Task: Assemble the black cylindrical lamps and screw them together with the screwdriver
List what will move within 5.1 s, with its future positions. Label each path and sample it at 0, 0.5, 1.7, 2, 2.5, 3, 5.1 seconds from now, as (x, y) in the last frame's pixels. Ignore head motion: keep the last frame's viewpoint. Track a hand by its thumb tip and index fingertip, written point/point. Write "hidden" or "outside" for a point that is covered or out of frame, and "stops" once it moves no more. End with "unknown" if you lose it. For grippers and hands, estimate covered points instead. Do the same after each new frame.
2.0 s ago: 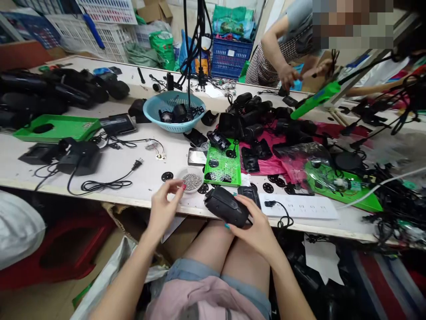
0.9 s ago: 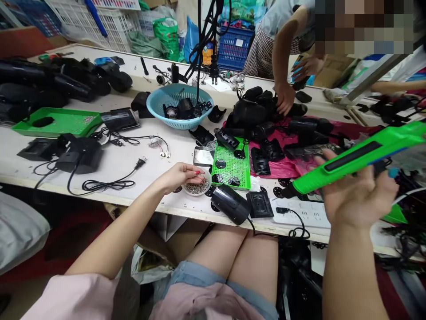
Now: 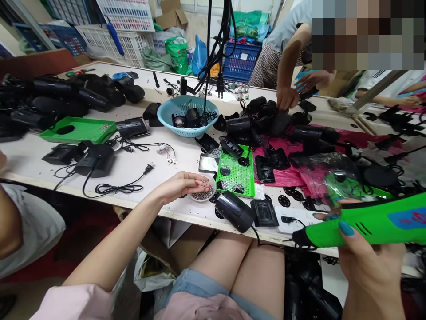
green electric screwdriver: (369, 224) (377, 236) (377, 247) (375, 250) (378, 251) (377, 251) outside
left hand: (201, 185)/(210, 182) (204, 196)/(212, 193) (199, 187)/(207, 185) (201, 184)/(206, 181) (203, 188)/(206, 180) (202, 180)/(203, 180) unknown
right hand: (332, 219)/(344, 210) (336, 230)/(344, 226) (337, 239)/(359, 231) (341, 242)/(367, 221) (337, 244)/(357, 227) (340, 241)/(365, 220) (362, 272)/(334, 247)

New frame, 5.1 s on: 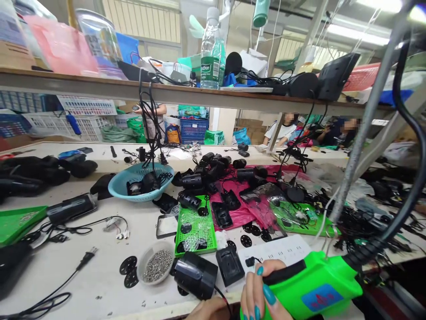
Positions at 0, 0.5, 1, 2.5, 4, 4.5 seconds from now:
black cylindrical lamp with cord: (196, 275) (196, 275) (203, 278) (200, 293) (198, 294) (204, 296)
green electric screwdriver: (308, 289) (298, 295) (286, 268) (231, 238) hidden (258, 206)
right hand: (269, 291)/(258, 277) (262, 294)/(258, 284) (252, 262)/(255, 253) (204, 243)/(208, 236) unknown

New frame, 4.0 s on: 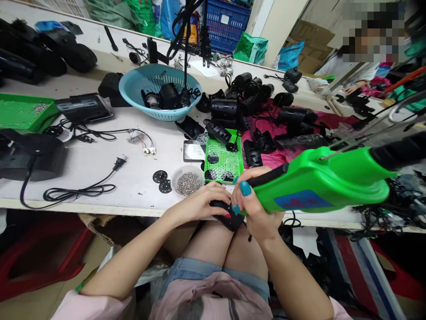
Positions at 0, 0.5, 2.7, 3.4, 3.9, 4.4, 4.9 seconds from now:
black cylindrical lamp with cord: (227, 214) (232, 219) outside outside outside outside outside
green electric screwdriver: hidden (362, 159) (341, 125) stops
left hand: (232, 214)/(233, 209) (223, 225)/(238, 203) outside/(232, 284) outside/(220, 298) outside/(228, 305) outside/(222, 290) outside/(222, 284)

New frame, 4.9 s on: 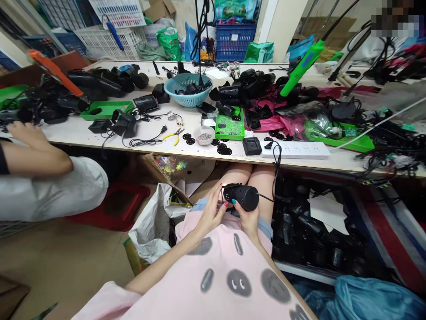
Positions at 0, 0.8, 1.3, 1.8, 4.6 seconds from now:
black cylindrical lamp with cord: (241, 196) (231, 185) (226, 167) (210, 164) (238, 162)
green electric screwdriver: (302, 69) (302, 69) (302, 69) (295, 68) (280, 102)
left hand: (226, 204)/(222, 184) (214, 174)/(223, 177) (220, 174)/(215, 167) (202, 155)/(211, 154) (231, 150)/(233, 150)
right hand: (234, 200)/(246, 191) (231, 189)/(224, 181) (229, 169)/(220, 175) (289, 67)/(304, 54) (278, 95)/(269, 101)

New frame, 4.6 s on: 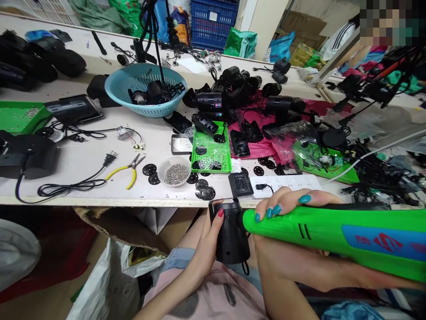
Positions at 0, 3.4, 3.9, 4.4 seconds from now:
black cylindrical lamp with cord: (230, 231) (223, 216) (224, 206) (214, 207)
left hand: (219, 212)/(220, 200) (206, 195)/(234, 200) (228, 217)/(222, 196) (216, 223)/(213, 200)
right hand: (371, 258)/(307, 205) (351, 245)/(319, 231) unknown

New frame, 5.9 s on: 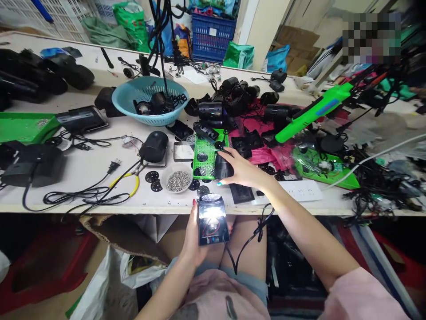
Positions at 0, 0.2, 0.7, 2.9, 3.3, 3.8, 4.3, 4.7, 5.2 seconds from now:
black cylindrical lamp with cord: (213, 220) (212, 220) (217, 220) (211, 235) (216, 229) (219, 225) (141, 199) (142, 185) (142, 186)
green electric screwdriver: (313, 113) (313, 113) (313, 113) (313, 113) (313, 113) (313, 113) (313, 113) (313, 113) (305, 101)
white LED module with wired circuit board: hidden hidden hidden (219, 247) (219, 235) (222, 224) (251, 189) (243, 189) (243, 189)
left hand: (198, 201)/(218, 207) (201, 203)/(219, 210) (205, 201)/(225, 210) (189, 222)/(208, 217) (196, 210)/(211, 209) (202, 203)/(219, 204) (124, 191)/(136, 195) (133, 183)/(120, 176) (241, 202)/(241, 181)
right hand: (221, 181)/(219, 150) (241, 166)/(239, 158) (258, 187)/(258, 187) (225, 233)/(227, 237) (229, 225)/(227, 223) (239, 225)/(234, 231) (265, 198)/(261, 198) (261, 198)/(254, 197) (297, 91)/(292, 95)

